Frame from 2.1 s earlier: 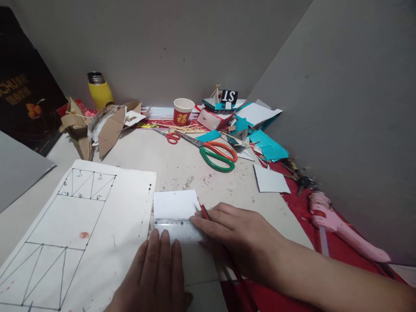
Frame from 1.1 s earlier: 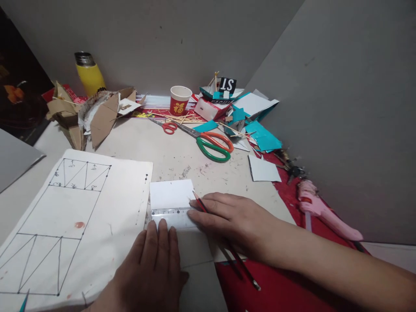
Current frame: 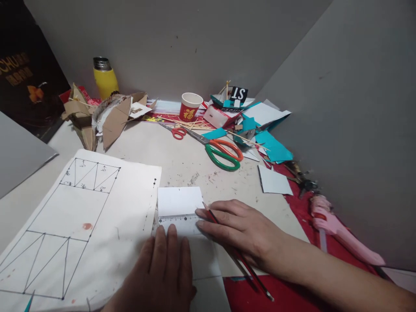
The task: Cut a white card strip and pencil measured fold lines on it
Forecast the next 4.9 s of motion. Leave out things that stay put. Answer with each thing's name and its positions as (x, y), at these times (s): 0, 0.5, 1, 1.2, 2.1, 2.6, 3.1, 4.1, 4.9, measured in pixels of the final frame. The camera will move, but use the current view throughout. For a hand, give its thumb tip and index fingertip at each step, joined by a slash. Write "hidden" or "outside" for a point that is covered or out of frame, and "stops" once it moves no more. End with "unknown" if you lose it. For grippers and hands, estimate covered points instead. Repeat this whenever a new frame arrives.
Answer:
red pencil: (236, 250) (234, 250) (235, 251) (236, 253) (248, 265) (217, 185) (218, 192) stops
right hand: (220, 235)/(198, 226) (218, 234)/(197, 226) (219, 235)/(197, 226) (219, 236)/(197, 227) (222, 242)/(200, 226) (182, 207)/(187, 208) (181, 211)/(187, 217) stops

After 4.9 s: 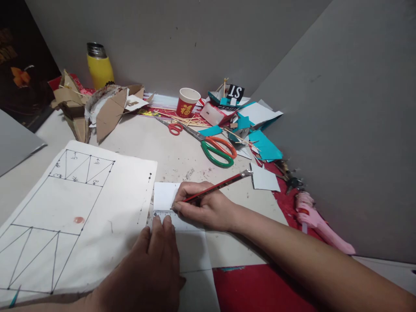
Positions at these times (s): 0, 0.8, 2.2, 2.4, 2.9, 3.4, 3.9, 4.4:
clear plastic ruler: (184, 223) (192, 222) (219, 219) stops
red pencil: (212, 189) (239, 248) (263, 238) (263, 239) (265, 241) (265, 242) (264, 241) (279, 246)
left hand: (182, 264)/(175, 233) (180, 265)/(174, 232) (182, 274)/(188, 244) (179, 274)/(187, 246) (179, 279)/(176, 258) (181, 275)/(178, 254) (182, 279)/(171, 266) (185, 280)/(170, 268)
right hand: (175, 205)/(180, 212) (223, 237)/(206, 221) (259, 225)/(230, 216) (261, 227)/(231, 216) (256, 226)/(231, 218) (258, 227)/(232, 219) (259, 228)/(232, 219) (259, 227)/(232, 212)

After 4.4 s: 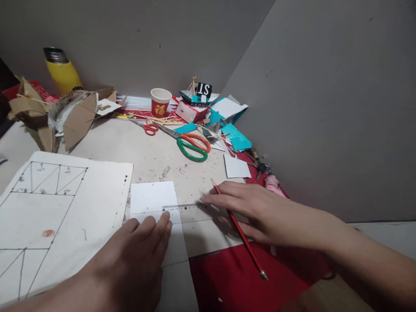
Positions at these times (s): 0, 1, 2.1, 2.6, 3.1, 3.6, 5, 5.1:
clear plastic ruler: (194, 213) (188, 217) (188, 217) (187, 218) (187, 218) (187, 217) (184, 217) (183, 217)
red pencil: (238, 228) (192, 176) (192, 176) (191, 177) (191, 176) (202, 177) (201, 207) (202, 207)
left hand: (164, 276)/(151, 267) (168, 269)/(173, 233) (170, 270)/(173, 234) (168, 272)/(174, 236) (168, 268)/(171, 237) (169, 276)/(165, 252) (155, 276)/(166, 245) (147, 275)/(156, 240)
right hand: (223, 214)/(200, 204) (163, 199)/(174, 200) (163, 200)/(174, 202) (162, 199)/(173, 201) (163, 198)/(172, 200) (170, 191)/(176, 196) (215, 221)/(190, 217) (217, 220)/(189, 215)

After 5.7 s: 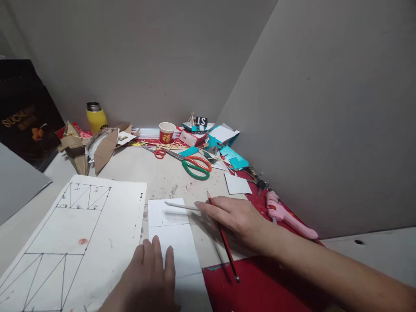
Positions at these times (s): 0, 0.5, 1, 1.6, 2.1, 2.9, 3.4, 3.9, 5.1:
clear plastic ruler: (187, 207) (174, 207) stops
red pencil: (222, 234) (203, 231) (204, 229) (211, 229) (211, 224) (211, 222) (211, 222) (211, 222) (188, 177)
left hand: (179, 292)/(172, 250) (153, 245)/(152, 254) (145, 246)/(159, 220) (146, 241)/(160, 221) (148, 247)/(161, 226) (157, 248)/(161, 226) (156, 248)/(159, 228) (158, 249)/(161, 221) (160, 237)/(162, 226)
right hand: (213, 213)/(198, 207) (192, 213)/(178, 203) (190, 215)/(181, 205) (194, 212)/(185, 206) (197, 206)/(185, 205) (196, 206)/(183, 204) (196, 205)/(184, 204) (196, 207)/(183, 203) (166, 187)/(174, 191)

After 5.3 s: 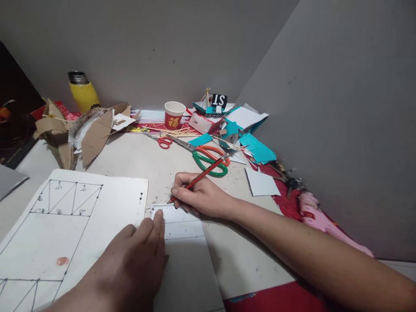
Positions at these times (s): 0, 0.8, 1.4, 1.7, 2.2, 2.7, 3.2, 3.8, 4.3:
clear plastic ruler: (182, 214) (182, 214) (183, 214) (182, 214) (183, 213) (198, 212) (216, 210) stops
red pencil: (201, 176) (198, 178) (199, 180) (199, 181) (233, 220) (246, 222) (263, 225) (255, 225) (255, 223)
left hand: (162, 255)/(165, 235) (162, 262)/(163, 243) (160, 258)/(164, 242) (161, 259)/(165, 240) (152, 259)/(163, 229) (138, 266)/(167, 223) (147, 275)/(182, 225) (159, 264)/(186, 222) (160, 267)/(187, 222)
right hand: (170, 192)/(181, 196) (170, 194)/(180, 199) (169, 195)/(180, 198) (170, 196)/(179, 201) (204, 210)/(199, 208) (241, 206)/(218, 206) (256, 216)/(231, 208) (247, 216)/(224, 209) (246, 214)/(226, 208)

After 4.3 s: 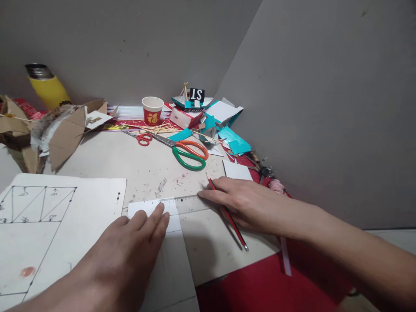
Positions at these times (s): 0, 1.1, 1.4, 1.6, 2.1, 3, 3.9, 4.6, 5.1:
clear plastic ruler: (190, 205) (190, 204) (190, 204) (190, 204) (191, 204) (179, 210) (179, 210) (178, 210) (189, 206)
red pencil: (226, 212) (226, 212) (227, 212) (227, 212) (227, 212) (191, 173) (183, 175) (186, 174) (225, 225)
left hand: (136, 265)/(165, 218) (141, 257)/(166, 214) (138, 260)/(166, 214) (141, 259)/(166, 214) (144, 258)/(167, 213) (148, 261)/(166, 216) (150, 257)/(166, 216) (149, 259)/(166, 216) (138, 258)/(166, 216)
right hand: (219, 205)/(202, 201) (220, 204)/(202, 199) (223, 204)/(202, 200) (223, 204)/(201, 200) (224, 203)/(202, 199) (159, 189)/(164, 198) (157, 189)/(165, 199) (157, 188)/(165, 197) (206, 213)/(193, 203)

